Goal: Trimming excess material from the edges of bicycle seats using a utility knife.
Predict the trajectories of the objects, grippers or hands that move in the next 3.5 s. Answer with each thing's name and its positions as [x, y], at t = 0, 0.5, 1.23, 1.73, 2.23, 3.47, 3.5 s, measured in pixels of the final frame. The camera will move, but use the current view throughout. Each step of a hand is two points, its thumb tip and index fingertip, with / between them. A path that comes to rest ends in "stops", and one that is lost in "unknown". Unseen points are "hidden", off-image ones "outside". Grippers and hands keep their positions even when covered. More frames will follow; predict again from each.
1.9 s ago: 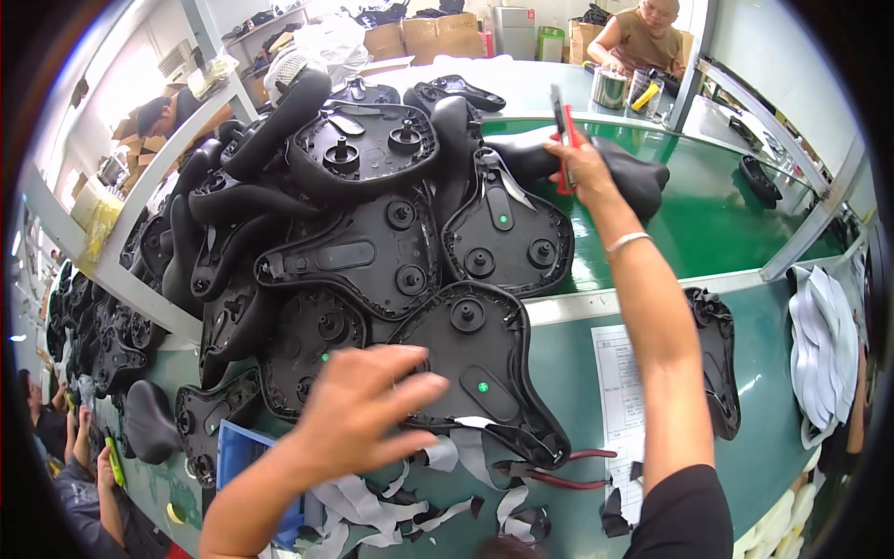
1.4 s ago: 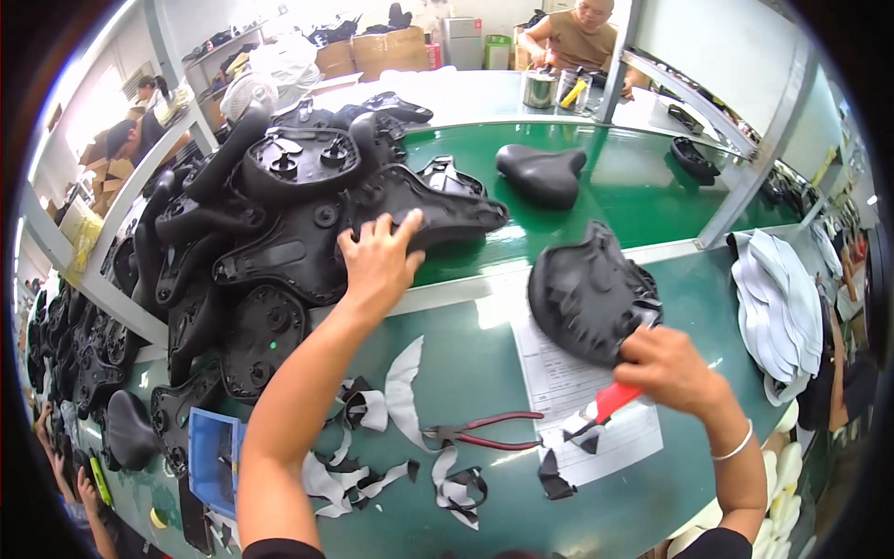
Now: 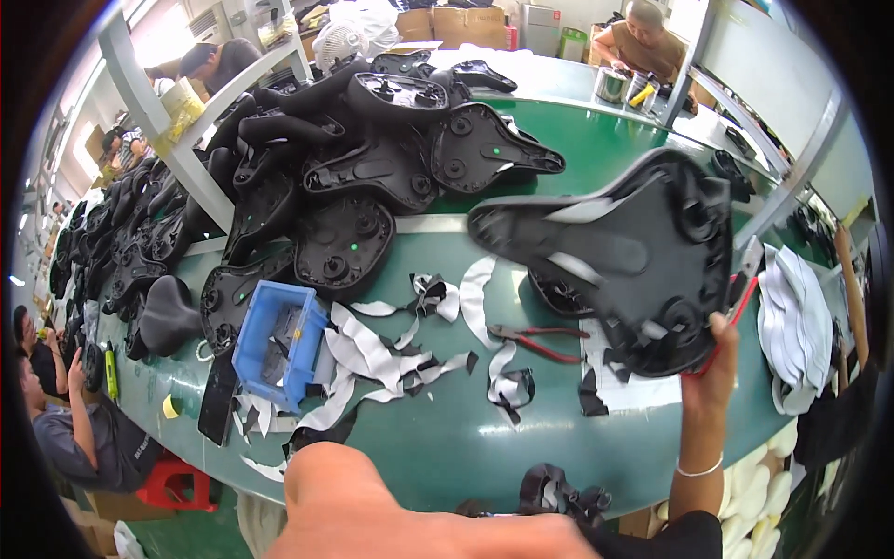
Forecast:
red utility knife: [736, 305] [563, 446] [550, 428] [562, 443] [513, 408] [533, 444] [527, 439]
black bicycle seat with white-backed edges: [636, 259] [478, 408] [426, 432] [415, 479] [452, 498] stops
black and white trim strip: hidden hidden hidden hidden hidden [498, 424] [489, 403]
right hand: [723, 315]/[707, 302] [519, 469]/[524, 439] [558, 444]/[520, 421] [530, 471]/[552, 426] [499, 438]/[506, 394] [551, 464]/[534, 430] [551, 465]/[535, 431]

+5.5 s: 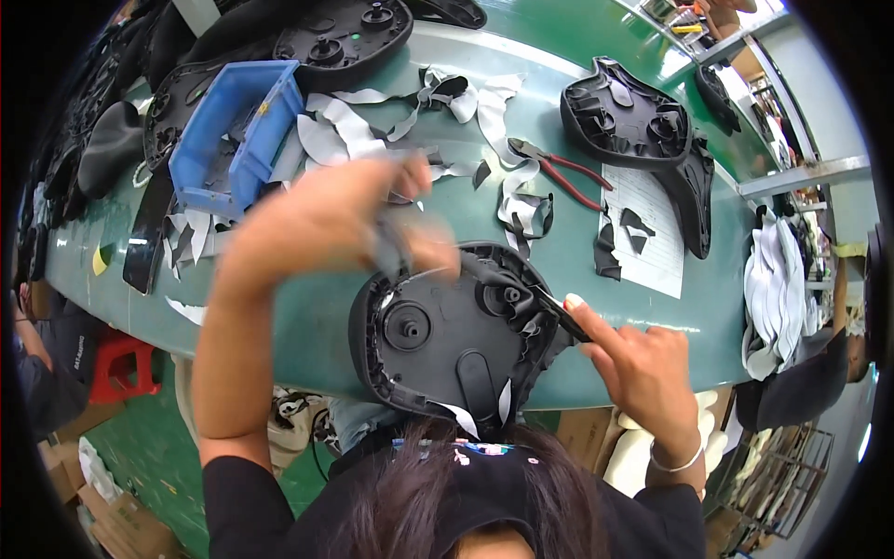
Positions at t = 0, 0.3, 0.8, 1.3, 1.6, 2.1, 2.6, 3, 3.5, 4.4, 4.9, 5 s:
red utility knife: [570, 321] [567, 342] [556, 290] [594, 285] [534, 352] [639, 268] [667, 169] [638, 242] [644, 271] [555, 315] [558, 223] [590, 216]
black bicycle seat with folded cover edges: [624, 117] [624, 117] [624, 117] [624, 117] [624, 117] [624, 117] [630, 109] [560, 161] [564, 172] [439, 248] [426, 304] [450, 308]
black bicycle seat with white-backed edges: [450, 335] [450, 335] [450, 335] [450, 335] [450, 335] [455, 304] outside outside outside hidden hidden hidden
black bicycle seat with green dot: [342, 39] [342, 39] [342, 39] [342, 39] [342, 39] [342, 39] [342, 39] [343, 31] outside stops
black and white trim strip: [391, 245] [501, 271] [276, 399] hidden hidden hidden hidden hidden hidden hidden hidden hidden
left hand: [355, 214]/[343, 195] [576, 203]/[547, 224] [302, 392]/[289, 359] [467, 362]/[477, 346] [488, 330]/[492, 324] [410, 225]/[369, 235] [479, 166]/[475, 128] [338, 55]/[343, 79] [439, 10]/[461, 42] [440, 177]/[433, 169] [371, 253]/[335, 218] [372, 272]/[308, 232]
right hand: [592, 350]/[574, 304] [579, 376]/[574, 328] [524, 321]/[572, 258] [587, 306]/[596, 262] [548, 373]/[514, 347] [619, 286]/[629, 261] [652, 156]/[649, 154] [614, 239]/[619, 234] [604, 264]/[612, 262] [554, 347]/[549, 296] [532, 262]/[551, 210] [561, 246]/[577, 205]

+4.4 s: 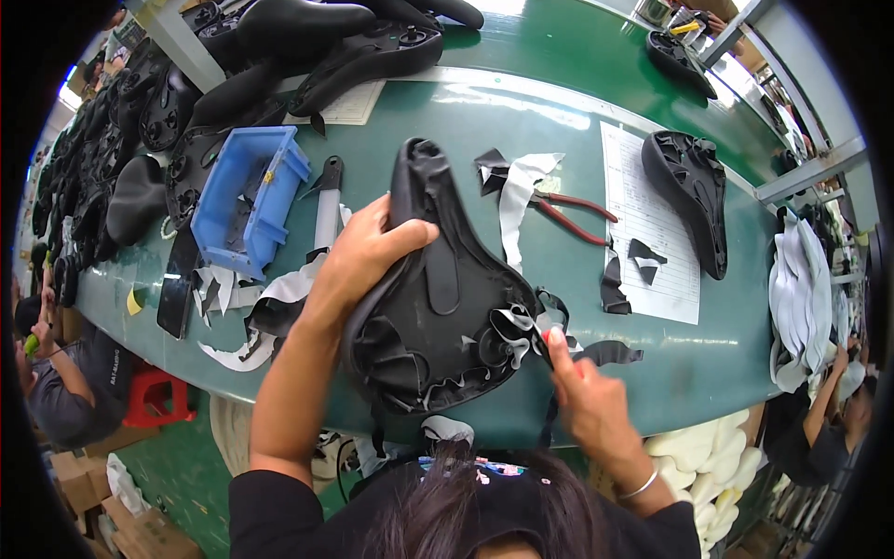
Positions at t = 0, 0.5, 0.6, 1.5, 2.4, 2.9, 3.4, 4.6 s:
red utility knife: [562, 355] [554, 267] [587, 256] [561, 383] [507, 284] [563, 321] [554, 412] [595, 37]
black bicycle seat with folded cover edges: [436, 300] [434, 339] [453, 343] [343, 54] stops
black bicycle seat with green dot: [679, 63] [679, 63] [679, 63] [679, 63] [679, 63] [679, 63] [679, 63] [609, 21]
black and white trim strip: hidden hidden hidden [418, 287] [411, 341] [484, 290] [163, 217] hidden
left hand: [433, 234]/[433, 223] [377, 306]/[347, 273] [381, 322]/[323, 287] [374, 243]/[373, 305] [385, 321]/[433, 365] [496, 287]/[502, 262] [131, 215]/[161, 196] [433, 184]/[428, 190]
right hand: [563, 385]/[553, 337] [531, 307]/[546, 255] [559, 289]/[576, 245] [567, 411]/[574, 364] [555, 296]/[515, 272] [589, 350]/[564, 303] [555, 437]/[563, 392] [588, 29]/[594, 36]

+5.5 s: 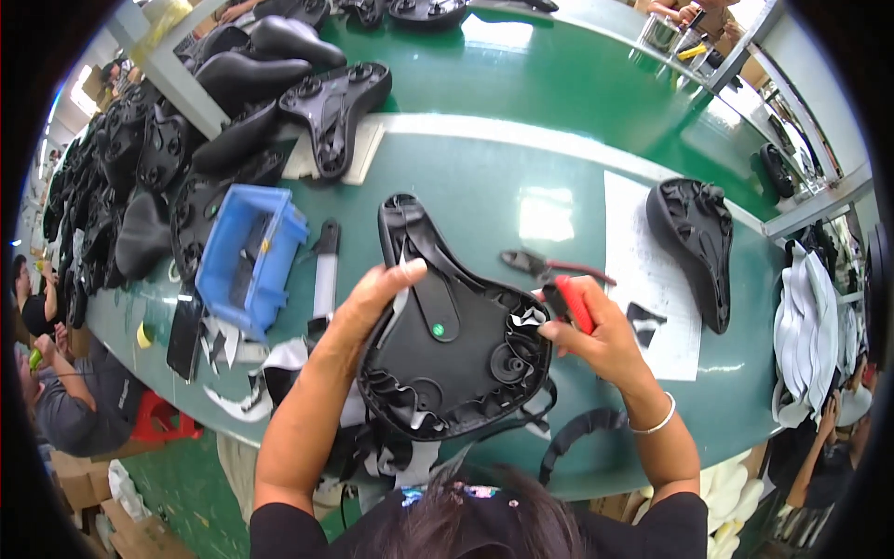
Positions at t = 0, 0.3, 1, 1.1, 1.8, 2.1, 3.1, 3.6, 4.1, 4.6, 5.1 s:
red utility knife: [570, 305] [540, 359] [556, 388] [517, 355] [526, 398] [534, 451] [524, 387] [528, 343] [559, 411] [504, 368] [544, 394]
black bicycle seat with green dot: [450, 342] [421, 367] [405, 416] [405, 418] [433, 457] [432, 442] stops
black and white trim strip: hidden hidden hidden hidden hidden [408, 399] [457, 369] [381, 415] [401, 392] [389, 366] [304, 312]
left hand: [419, 265]/[424, 265] [433, 287]/[430, 272] [362, 366]/[355, 334] [365, 374]/[350, 341] [487, 402]/[452, 407] [395, 350]/[401, 395] [483, 350]/[442, 355] [379, 407]/[437, 411] [348, 340]/[368, 330] [412, 347]/[397, 346] [312, 324]/[310, 284]
right hand: [550, 326]/[552, 292] [564, 375]/[548, 334] [519, 412]/[555, 367] [499, 382]/[519, 333] [550, 424]/[528, 389] [544, 475]/[543, 436] [539, 415]/[530, 374] [557, 346]/[509, 333] [582, 445]/[565, 401] [525, 389]/[489, 351] [572, 420]/[542, 372]

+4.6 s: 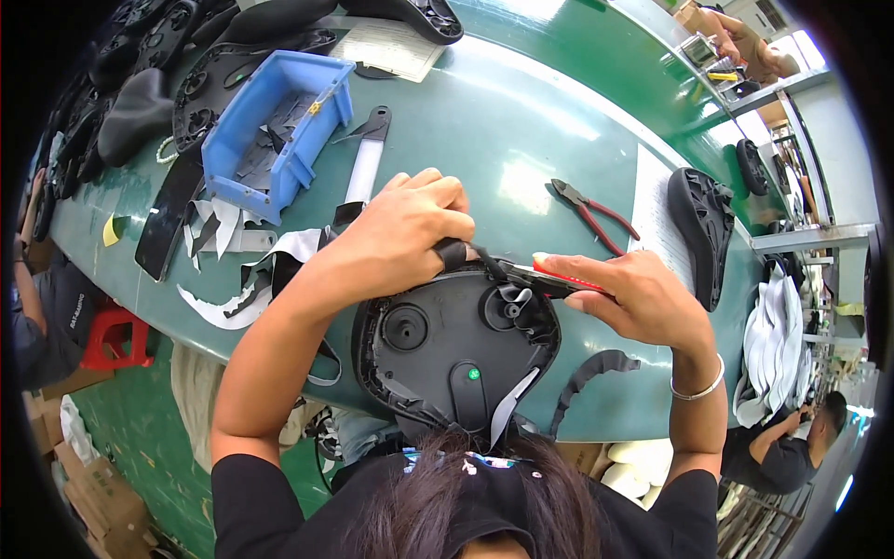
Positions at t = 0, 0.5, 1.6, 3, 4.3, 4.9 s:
red utility knife: [559, 279] [584, 316] [546, 429] [572, 319] [609, 307] [582, 349]
black bicycle seat with green dot: [458, 349] [458, 349] [532, 380] [602, 41] stops
black bicycle seat with green dot: [701, 226] [701, 226] [701, 226] [701, 226] [483, 303] [476, 294]
black and white trim strip: [454, 253] [398, 155] [445, 245] hidden hidden hidden
left hand: [469, 242]/[451, 240] [383, 183]/[400, 133] [517, 430]/[456, 347] [552, 301]/[536, 307] [485, 173]/[492, 201] [496, 200]/[489, 197]
right hand: [576, 304]/[546, 260] [604, 347]/[589, 292] [534, 446]/[563, 403] [579, 367]/[591, 318] [598, 318]/[603, 288] [580, 377]/[575, 333]

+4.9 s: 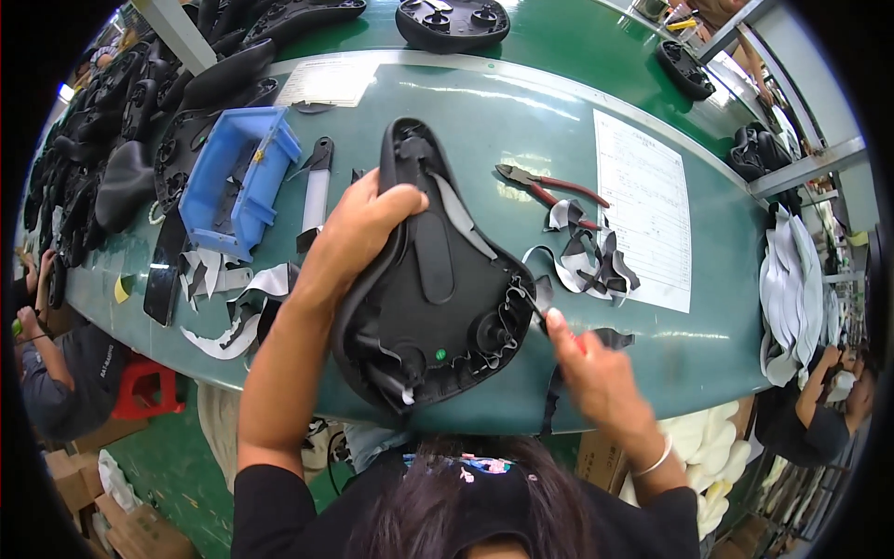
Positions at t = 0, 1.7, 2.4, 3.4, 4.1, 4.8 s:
red utility knife: [562, 333] [545, 329] [530, 258] [552, 365] [648, 273] [555, 150]
black bicycle seat with green dot: [433, 293] [446, 346] [446, 346] [446, 346] [417, 101] outside
black and white trim strip: hidden hidden [351, 298] [345, 172] hidden hidden
left hand: [422, 199]/[424, 198] [479, 259]/[467, 242] [326, 285]/[396, 328] [285, 93]/[309, 119] [330, 144]/[347, 165] [313, 379]/[296, 363]
right hand: [568, 363]/[547, 316] [556, 357]/[556, 303] [553, 271]/[509, 254] [571, 400]/[555, 348] [636, 282]/[637, 276] [537, 169]/[538, 143]

